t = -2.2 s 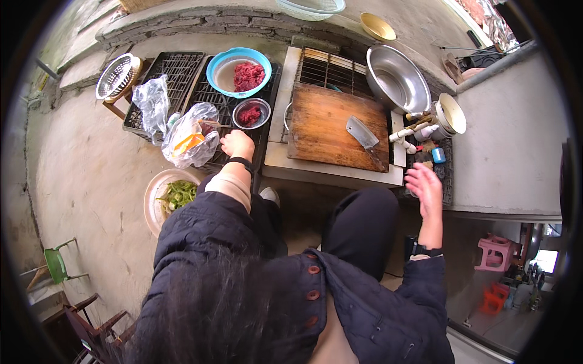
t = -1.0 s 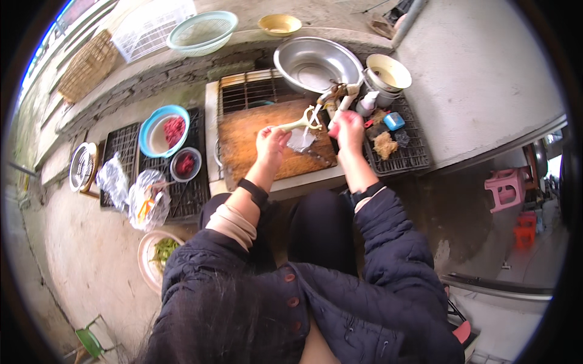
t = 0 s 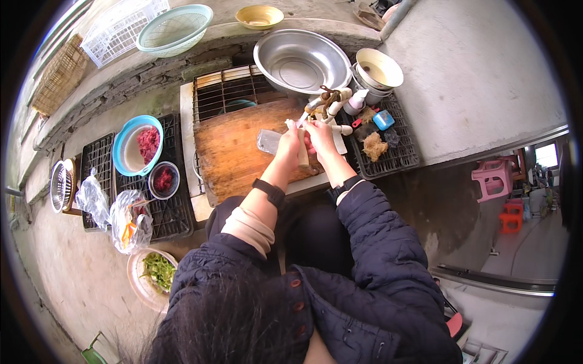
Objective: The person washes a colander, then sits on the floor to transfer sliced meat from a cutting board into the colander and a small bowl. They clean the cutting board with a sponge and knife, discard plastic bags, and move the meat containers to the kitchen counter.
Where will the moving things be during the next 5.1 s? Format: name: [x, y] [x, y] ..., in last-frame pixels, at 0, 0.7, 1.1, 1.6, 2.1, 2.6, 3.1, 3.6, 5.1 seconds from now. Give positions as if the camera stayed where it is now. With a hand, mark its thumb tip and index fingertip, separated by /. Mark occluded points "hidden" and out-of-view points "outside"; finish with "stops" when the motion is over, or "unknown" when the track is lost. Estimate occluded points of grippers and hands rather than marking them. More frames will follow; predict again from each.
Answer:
pale green vegetable peeler: [298, 136] [294, 116] [304, 130] [291, 143] [259, 114] [483, 25] hidden hidden hidden
steel cleaver with dark wooden handle: [271, 143] [271, 143] [271, 143] [271, 143] [271, 143] [271, 143] [271, 143] [271, 143] [292, 144]
left hand: [296, 123]/[306, 131] [302, 112]/[306, 122] [312, 134]/[313, 139] [293, 151]/[287, 148] [275, 129]/[265, 135] [331, 28]/[301, 26] [306, 13]/[296, 19] [330, 31]/[321, 42] [295, 164]/[287, 166]
right hand: [304, 121]/[302, 129] [317, 132]/[315, 130] [333, 94]/[333, 85] [332, 94]/[332, 89] [324, 100]/[343, 85] [482, 44]/[485, 46] unknown

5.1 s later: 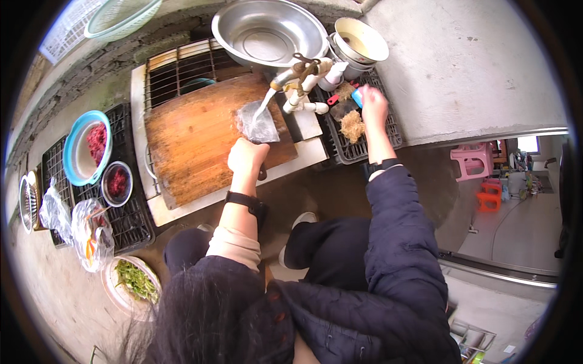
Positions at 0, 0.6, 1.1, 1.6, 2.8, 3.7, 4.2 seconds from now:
steel cleaver with dark wooden handle: [258, 127] [259, 105] [246, 134] [230, 119] [271, 110] [248, 111] [261, 90]
tan loofah sponge: [353, 126] [284, 116] [247, 103] [258, 100] [240, 104] [246, 103] [284, 139]
left hand: [262, 150]/[253, 153] [256, 109]/[266, 120] [229, 121]/[241, 146] [222, 116]/[228, 134] [252, 142]/[238, 125] [242, 132]/[229, 120] [263, 97]/[257, 113]
right hand: [362, 87]/[360, 88] [296, 120]/[293, 108] [250, 105]/[248, 103] [266, 101]/[264, 94] [244, 117]/[239, 114] [258, 113]/[253, 111] [289, 140]/[288, 134]

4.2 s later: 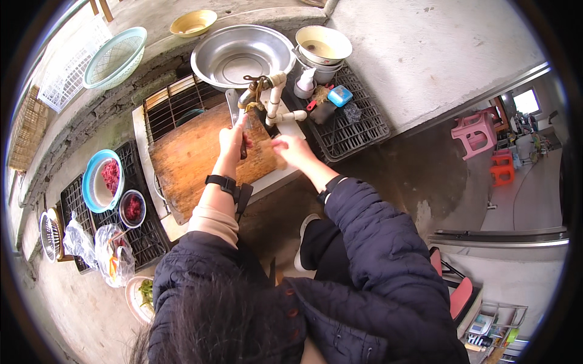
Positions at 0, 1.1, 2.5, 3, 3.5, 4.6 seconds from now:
steel cleaver with dark wooden handle: [235, 111] [366, 127] [355, 132] stops
tan loofah sponge: [277, 151] [269, 150] [227, 131] [243, 133] [252, 122] [216, 154]
wooden cutting board with metal handle: [210, 159] [213, 156] [204, 156] [204, 158] [190, 164] [192, 147]
left hand: [244, 116]/[242, 132] [158, 184]/[158, 187] [146, 166]/[155, 170] [161, 159]/[162, 163] [134, 164]/[143, 162] [155, 176]/[164, 169]
right hand: [275, 150]/[273, 144] [363, 136]/[359, 133] [220, 131]/[214, 136] [234, 140]/[229, 134] [247, 120]/[244, 114] [215, 156]/[210, 153]

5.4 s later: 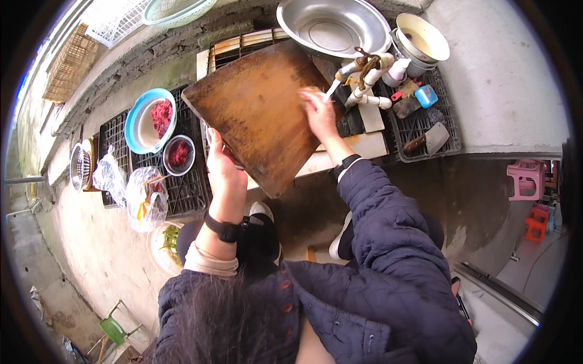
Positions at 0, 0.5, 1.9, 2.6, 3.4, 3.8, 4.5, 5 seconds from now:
tan loofah sponge: [310, 96] [311, 117] [278, 103] [326, 97] [262, 128] [342, 111] [268, 95] [278, 74]
wooden cutting board with metal handle: [261, 114] [262, 115] [264, 112] [270, 130] [287, 131] [285, 132] [282, 132] [277, 133]
left hand: [210, 130]/[225, 125] [209, 131]/[224, 126] [203, 125]/[215, 120] [189, 119]/[202, 116] [215, 116]/[226, 117] [217, 119]/[227, 119] [236, 122]/[230, 112] [235, 123]/[232, 115]
right hand: [306, 103]/[301, 94] [307, 116]/[302, 116] [281, 121]/[271, 114] [329, 96]/[326, 84] [283, 118]/[274, 110] [332, 109]/[330, 110] [279, 103]/[268, 97] [279, 86]/[271, 79]

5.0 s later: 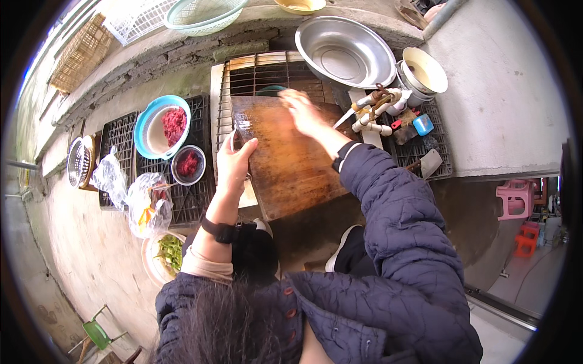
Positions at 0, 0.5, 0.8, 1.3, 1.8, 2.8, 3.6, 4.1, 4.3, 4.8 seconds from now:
tan loofah sponge: [291, 96] [290, 95] [253, 97] [258, 104] [304, 103] [274, 148] [274, 118] [293, 97] [254, 93] [277, 166]
left hand: [253, 140]/[249, 131] [238, 135]/[244, 131] [238, 134]/[245, 131] [237, 133]/[244, 131] [239, 130]/[244, 129] [254, 134]/[246, 134] [251, 136]/[244, 134] [238, 132]/[243, 135] [236, 129]/[243, 134] [250, 132]/[245, 136]
right hand: [292, 108]/[285, 101] [277, 100]/[269, 94] [264, 109]/[255, 99] [270, 116]/[260, 116] [297, 111]/[295, 104] [287, 159]/[282, 154] [288, 130]/[274, 124] [288, 110]/[285, 99] [253, 105]/[246, 96] [292, 185]/[282, 181]

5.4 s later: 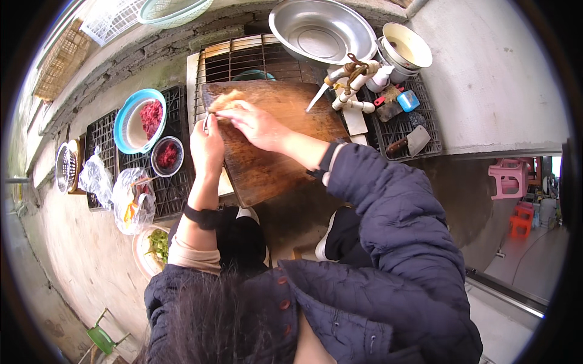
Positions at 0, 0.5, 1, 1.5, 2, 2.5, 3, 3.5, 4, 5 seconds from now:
tan loofah sponge: [227, 102] [321, 92] [228, 82] [273, 163] [257, 106] [351, 124] [394, 120] hidden hidden [407, 109]
wooden cutting board with metal handle: [271, 136] [273, 136] [269, 136] [275, 136] [273, 137] [283, 132] [274, 122] [250, 121] [236, 122] [258, 97]
brown faucet handle: [355, 60] [355, 60] [355, 60] [355, 60] [355, 60] [355, 60] [355, 60] [351, 52] [350, 56] [337, 104]
left hand: [213, 115]/[213, 121] [227, 118]/[216, 123] [206, 116]/[213, 121] [226, 118]/[216, 124] [224, 118]/[216, 124] [223, 107]/[224, 120] [213, 97]/[221, 107] [191, 101]/[201, 101] [185, 107]/[194, 105] [200, 119]/[198, 110]
right hand: [240, 119]/[228, 112] [316, 96]/[317, 91] [231, 94]/[224, 87] [293, 174]/[284, 171] [269, 123]/[264, 121] [348, 125]/[348, 119] [400, 104]/[404, 101] [347, 51]/[352, 52] [353, 50]/[361, 47] [327, 152]/[327, 148]

